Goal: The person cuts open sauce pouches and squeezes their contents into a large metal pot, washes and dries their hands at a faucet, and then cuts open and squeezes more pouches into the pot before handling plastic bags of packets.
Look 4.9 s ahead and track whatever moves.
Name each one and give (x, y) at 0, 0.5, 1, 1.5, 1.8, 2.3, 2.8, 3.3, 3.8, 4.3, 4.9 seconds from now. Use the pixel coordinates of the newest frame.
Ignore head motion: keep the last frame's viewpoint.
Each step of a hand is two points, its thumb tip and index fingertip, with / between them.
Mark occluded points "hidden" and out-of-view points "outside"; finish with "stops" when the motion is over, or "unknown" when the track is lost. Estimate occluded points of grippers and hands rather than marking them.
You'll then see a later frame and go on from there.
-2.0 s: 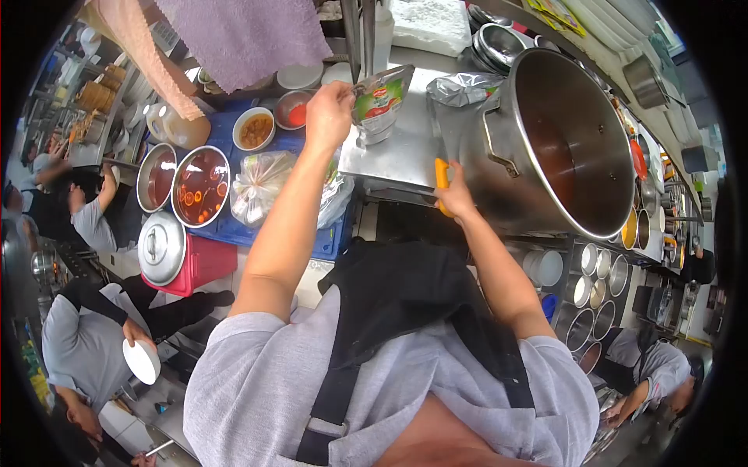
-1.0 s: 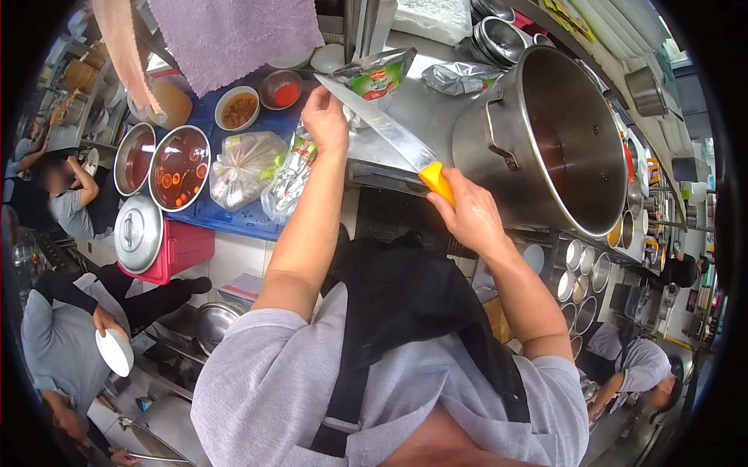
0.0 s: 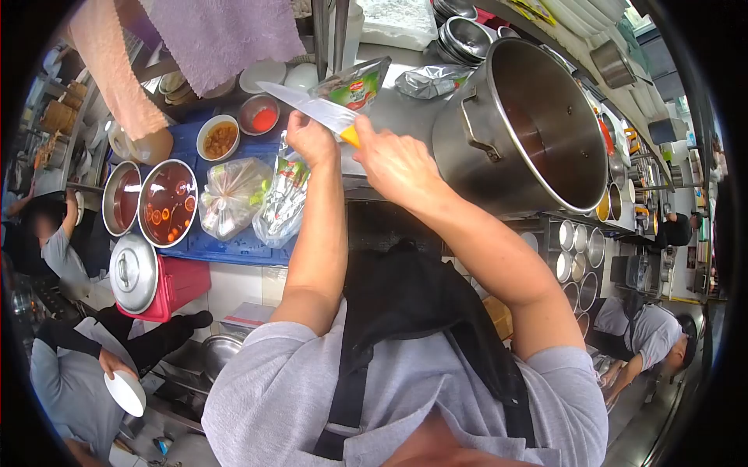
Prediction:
knife with yellow handle: (321, 112) (370, 118) (356, 103) (411, 115) (382, 97) (395, 94) (413, 125) (453, 147) (404, 133) (397, 106) (402, 114)
green and silver sauce pouch: (355, 86) (362, 90) (353, 97) (356, 105) (354, 106) (358, 101) (362, 109) (361, 109) stops
thin silver foil strip: hidden hidden hidden hidden hidden hidden hidden hidden (352, 68) (305, 94) (269, 150)
left hand: (319, 100)/(315, 104) (324, 95)/(315, 93) (319, 94)/(314, 93) (328, 92)/(322, 91) (342, 89)/(336, 88) (344, 79)/(336, 77) (347, 79)/(343, 78) (345, 79)/(341, 78) (327, 78)/(328, 79) (293, 98)/(294, 100) (251, 163)/(250, 155)
right hand: (366, 156)/(375, 132) (408, 167)/(424, 149) (388, 146)/(405, 137) (425, 160)/(443, 155) (407, 140)/(425, 137) (412, 138)/(430, 136) (422, 170)/(440, 169) (452, 199)/(469, 201) (411, 171)/(424, 165) (408, 148)/(416, 129) (425, 209)/(426, 195)

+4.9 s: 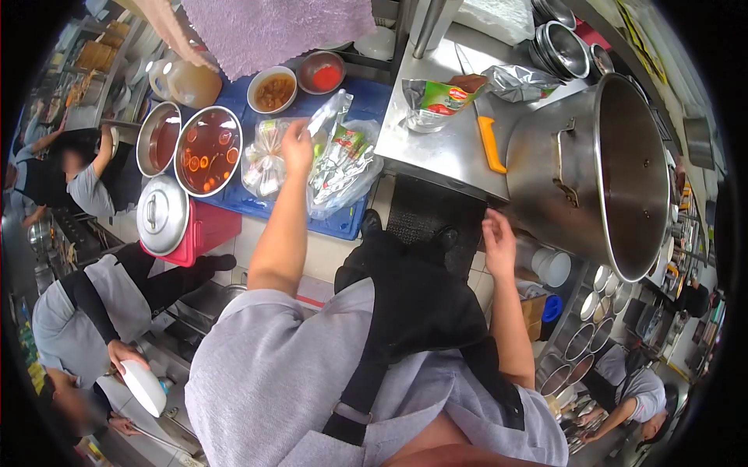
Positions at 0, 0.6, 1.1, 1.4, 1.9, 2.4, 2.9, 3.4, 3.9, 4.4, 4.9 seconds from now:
green and silver sauce pouch: (439, 102) (439, 102) (442, 119) (495, 210) (656, 312) (671, 278) (670, 249) (679, 222) (661, 222) (673, 187) (669, 189)
thin silver foil strip: (327, 113) (346, 110) (346, 110) (346, 110) hidden hidden hidden hidden hidden hidden hidden
left hand: (307, 130)/(307, 120) (365, 150)/(346, 123) (451, 144)/(420, 104) (503, 239)/(491, 195) (652, 326)/(660, 294) (676, 276)/(676, 261) (671, 232)/(674, 231) (673, 229)/(662, 225) (657, 230)/(677, 182) (676, 202)/(680, 172) (680, 213)/(692, 179)
right hand: (485, 226)/(489, 210) (451, 158)/(461, 135) (434, 146)/(452, 124) (495, 247)/(519, 207) (635, 353)/(645, 321) (666, 312)/(679, 299) (678, 285)/(690, 270) (697, 249)/(708, 240) (683, 227)/(686, 219) (694, 225)/(709, 197) (690, 171)/(689, 156)

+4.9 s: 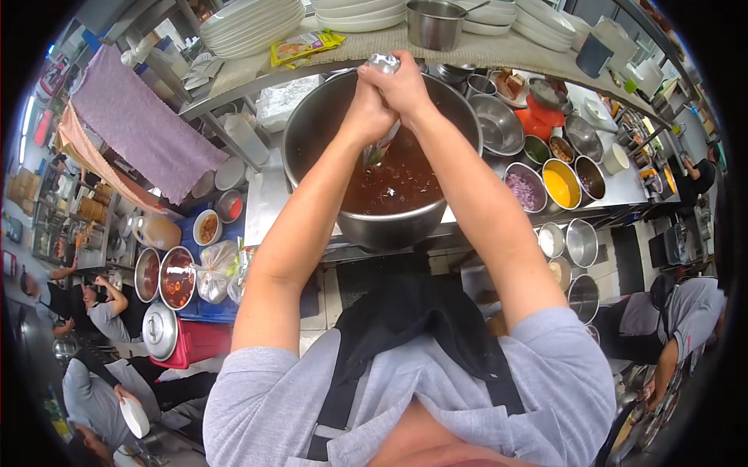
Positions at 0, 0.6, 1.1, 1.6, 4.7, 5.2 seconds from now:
green and silver sauce pouch: (382, 105) (379, 102) (372, 68) (390, 83) hidden hidden
left hand: (406, 103)/(385, 68) (405, 120)/(394, 90) (397, 98)/(380, 85) (405, 108)/(392, 81) unknown
right hand: (361, 70)/(389, 55) (356, 83)/(367, 66) (343, 64)/(360, 61) (364, 56)/(369, 64) unknown

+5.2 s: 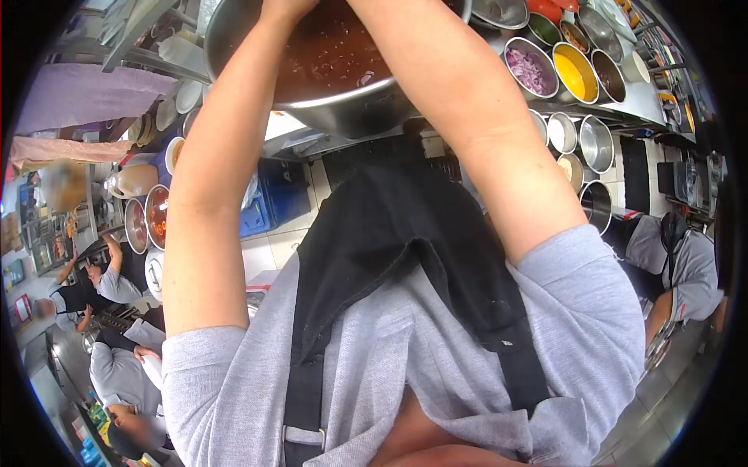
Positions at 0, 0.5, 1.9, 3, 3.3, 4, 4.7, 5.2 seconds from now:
green and silver sauce pouch: hidden hidden (212, 218) (208, 191) (208, 191) hidden hidden hidden
green and silver sauce pouch: hidden hidden (269, 36) (269, 36) (269, 36) (263, 10) (189, 98) (164, 140)

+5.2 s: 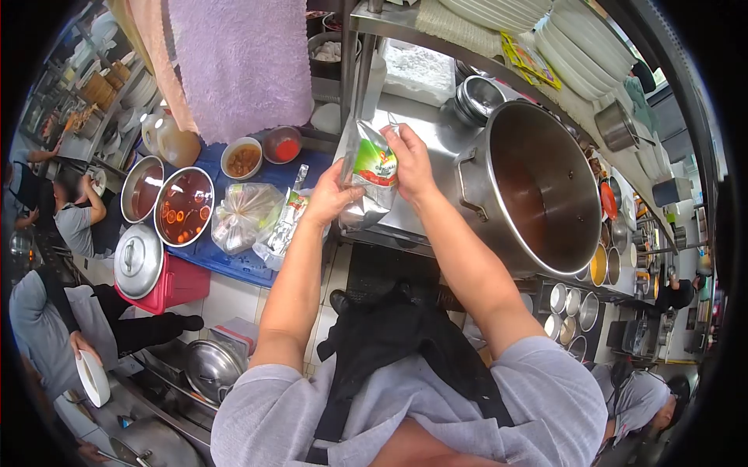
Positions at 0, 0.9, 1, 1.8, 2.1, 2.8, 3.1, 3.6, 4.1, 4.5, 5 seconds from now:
knife with yellow handle: (410, 171) (410, 171) (410, 171) (410, 171) (410, 171) (410, 166) (413, 185) (433, 199) (441, 207) (435, 205) (373, 165)
green and silver sauce pouch: (370, 173) (367, 173) (367, 175) (371, 177) (369, 175) (367, 171) (370, 169) (398, 161) (417, 157) (415, 157) (411, 160)
left hand: (368, 191)/(361, 157) (348, 152)/(341, 152) (351, 150)/(345, 145) (373, 155)/(366, 150) (361, 157)/(350, 154) (342, 171)/(339, 166) (343, 164)/(341, 161) (372, 150)/(367, 147) (396, 154)/(390, 150) (391, 155)/(387, 151) (384, 171)/(384, 163)
right hand: (388, 131)/(377, 135) (394, 143)/(391, 145) (390, 147)/(391, 147) (384, 158)/(383, 154) (382, 157)/(386, 153) (408, 203)/(416, 181) (406, 213)/(418, 204) (460, 262)/(466, 227) (471, 269)/(461, 239) (466, 268)/(455, 237) (414, 225)/(392, 194)

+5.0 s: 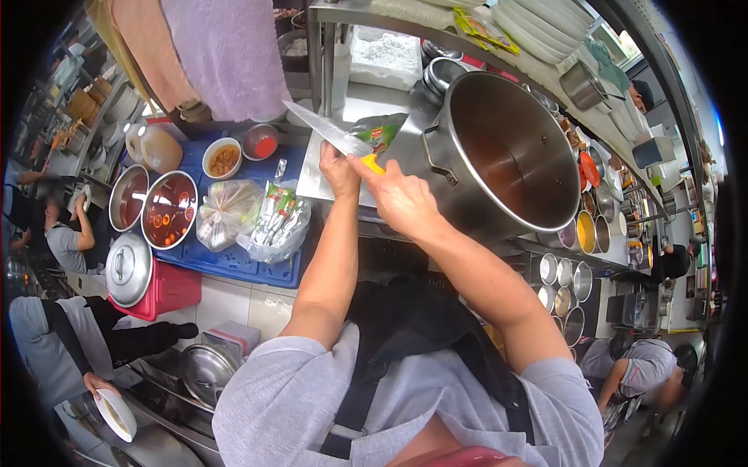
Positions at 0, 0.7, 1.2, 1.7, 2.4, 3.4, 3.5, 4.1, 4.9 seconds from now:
knife with yellow handle: (337, 137) (357, 147) (341, 140) (392, 155) (391, 161) (391, 147) stops
green and silver sauce pouch: (376, 134) (347, 143) (352, 140) (342, 147) (336, 151) (336, 151) (336, 150) (400, 192) (612, 235)
left hand: (350, 145)/(349, 137) (323, 134)/(304, 123) (317, 131)/(312, 134) (310, 131)/(308, 132) (288, 135)/(291, 135) (327, 193)/(301, 162) (340, 182)/(312, 153) (394, 223)/(374, 189) (604, 227)/(595, 203)
right hand: (380, 188)/(356, 160) (389, 202)/(369, 171) (372, 191)/(352, 162) (418, 212)/(404, 180) (389, 206)/(389, 173) (364, 202)/(376, 167) (352, 180)/(364, 148) (400, 236)/(411, 204) (602, 259)/(617, 242)

